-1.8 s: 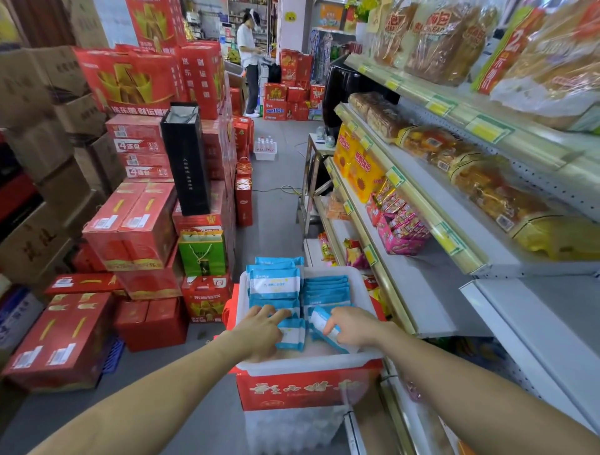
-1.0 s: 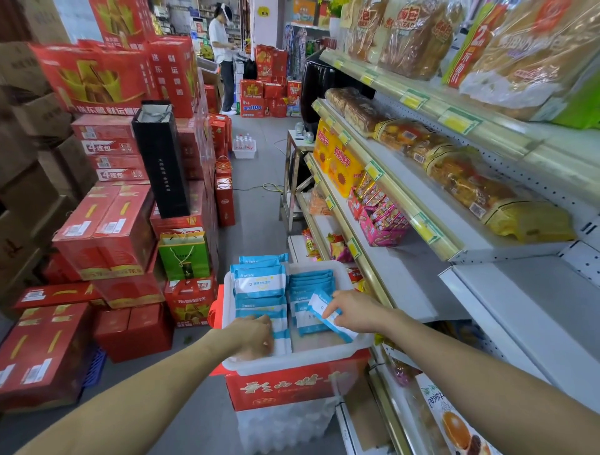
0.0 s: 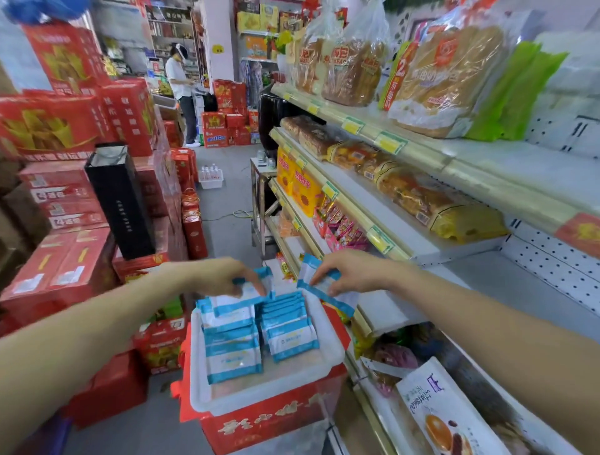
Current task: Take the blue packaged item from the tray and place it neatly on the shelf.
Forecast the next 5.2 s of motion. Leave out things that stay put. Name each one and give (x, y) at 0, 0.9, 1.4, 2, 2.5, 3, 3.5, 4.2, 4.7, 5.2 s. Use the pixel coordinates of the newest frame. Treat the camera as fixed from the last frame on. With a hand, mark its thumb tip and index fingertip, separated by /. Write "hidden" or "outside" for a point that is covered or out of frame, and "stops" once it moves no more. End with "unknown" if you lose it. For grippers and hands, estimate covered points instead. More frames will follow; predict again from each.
blue and white wipes pack: (326, 286) outside hidden hidden hidden hidden hidden hidden hidden hidden
blue and white wipes pack: (239, 294) (504, 83) hidden hidden hidden hidden hidden hidden hidden hidden
left hand: (235, 294)/(266, 294) (467, 87)/(515, 101) outside unknown
right hand: (327, 292)/(311, 280) outside unknown

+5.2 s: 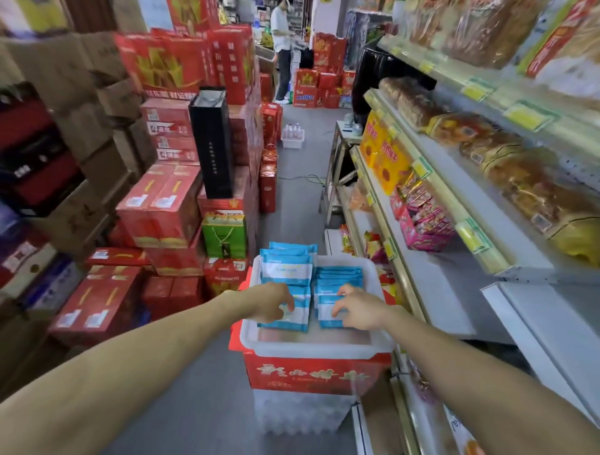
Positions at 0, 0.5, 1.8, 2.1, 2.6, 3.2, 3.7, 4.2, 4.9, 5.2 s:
blue and white wipes pack: (332, 311) (330, 328) (365, 318) (370, 316) (397, 282) outside hidden hidden hidden hidden
blue and white wipes pack: (286, 316) (287, 315) (294, 332) (286, 332) (299, 276) (585, 83) hidden hidden hidden hidden
left hand: (277, 311)/(289, 310) (277, 312)/(291, 313) (285, 334)/(290, 341) (272, 326)/(294, 344) (296, 276)/(326, 284) (550, 84)/outside unknown
right hand: (343, 323)/(334, 318) (342, 342)/(338, 339) (373, 319)/(349, 307) (377, 321)/(352, 307) (403, 286)/(378, 276) outside unknown

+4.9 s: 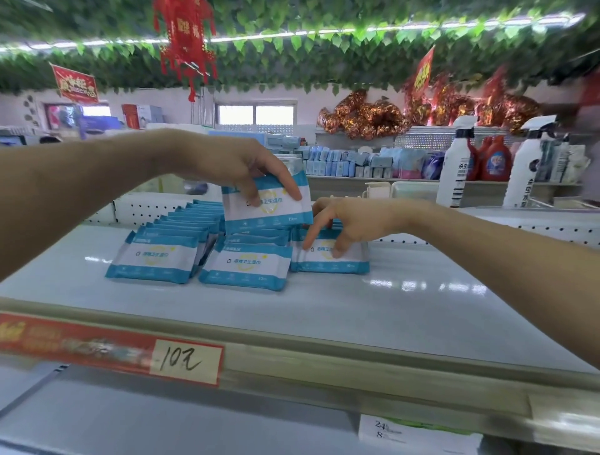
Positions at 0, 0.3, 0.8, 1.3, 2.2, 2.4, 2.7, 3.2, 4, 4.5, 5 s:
blue and white wipes pack: (267, 204) (281, 210) (333, 258) (329, 266) stops
left hand: (260, 200)/(295, 194) (275, 206)/(310, 201) (328, 253)/(364, 254) (260, 230)/(289, 220) unknown
right hand: (331, 253)/(304, 245) (347, 231)/(325, 221) (393, 221)/(373, 219) (320, 194)/(301, 196) outside outside outside outside outside outside outside

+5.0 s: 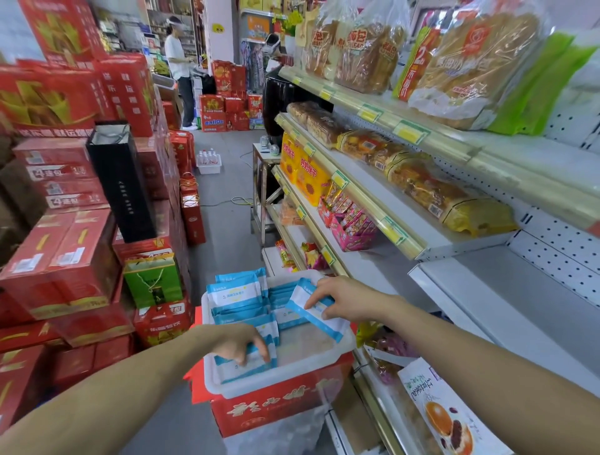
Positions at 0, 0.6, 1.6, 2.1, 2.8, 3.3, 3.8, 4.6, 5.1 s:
blue and white wipes pack: (317, 310) (408, 229) hidden hidden hidden hidden hidden hidden hidden
blue and white wipes pack: (246, 359) (325, 215) outside outside hidden hidden hidden hidden hidden
left hand: (240, 361)/(271, 362) (318, 215)/(353, 222) outside unknown
right hand: (323, 314)/(304, 304) (412, 235)/(390, 228) unknown

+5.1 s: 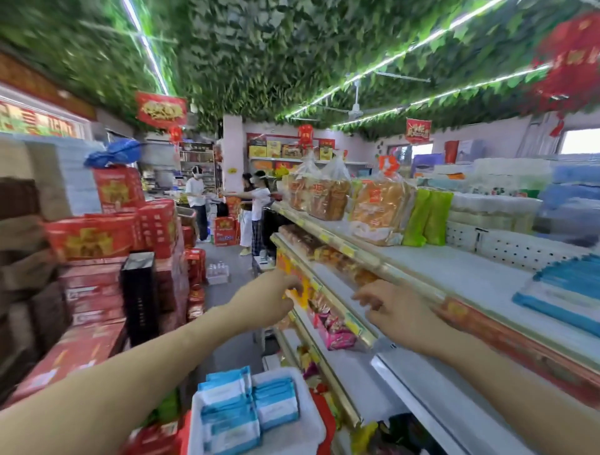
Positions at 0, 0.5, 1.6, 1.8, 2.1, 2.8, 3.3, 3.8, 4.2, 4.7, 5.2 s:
blue and white wipes pack: (277, 411) (277, 411) (277, 411) (271, 411) (271, 423) (294, 397) (297, 396) (297, 398) (296, 391) (313, 347) (425, 281)
blue and white wipes pack: (234, 438) (234, 438) (234, 438) (234, 438) (234, 438) (238, 433) (242, 439) (245, 450) (232, 426) (265, 346) (350, 274)
left hand: (290, 299)/(302, 293) (223, 399)/(233, 381) outside/(188, 448) outside/(184, 446) (184, 453)/(192, 432) (226, 425)/(234, 410) (236, 451)/(244, 438) outside/(242, 451) (229, 423)/(253, 401) (262, 351)/(275, 337) (351, 273)/(365, 272)
right hand: (368, 310)/(355, 300) (300, 400)/(287, 387) (276, 425)/(267, 421) (277, 423)/(268, 424) (276, 438)/(276, 440) (303, 401)/(283, 399) (307, 400)/(287, 395) (305, 404)/(287, 395) (305, 397)/(284, 388) (325, 355)/(306, 343) (442, 291)/(413, 282)

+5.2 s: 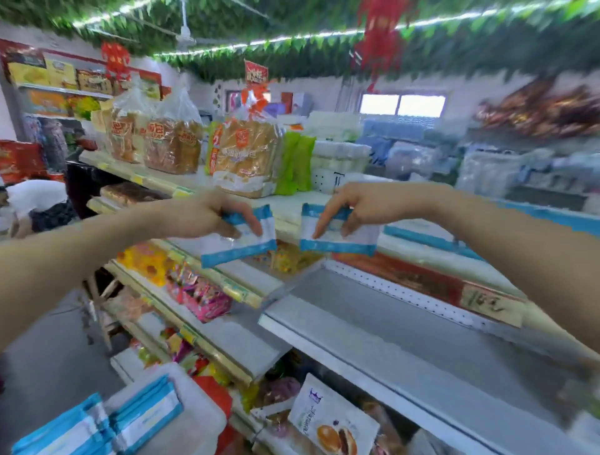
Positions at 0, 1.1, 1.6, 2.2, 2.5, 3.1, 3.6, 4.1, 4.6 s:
blue and white wipes pack: (339, 231) outside outside outside outside hidden hidden hidden hidden
blue and white wipes pack: (238, 237) outside outside outside outside outside outside hidden hidden
left hand: (240, 236)/(257, 231) (583, 186)/outside (593, 193)/outside outside outside outside (512, 183)/(530, 186) (221, 226)/(236, 225) (71, 411)/(98, 394)
right hand: (342, 237)/(315, 234) outside outside outside outside outside outside/(580, 184) (308, 217)/(288, 216) (176, 366)/(159, 371)

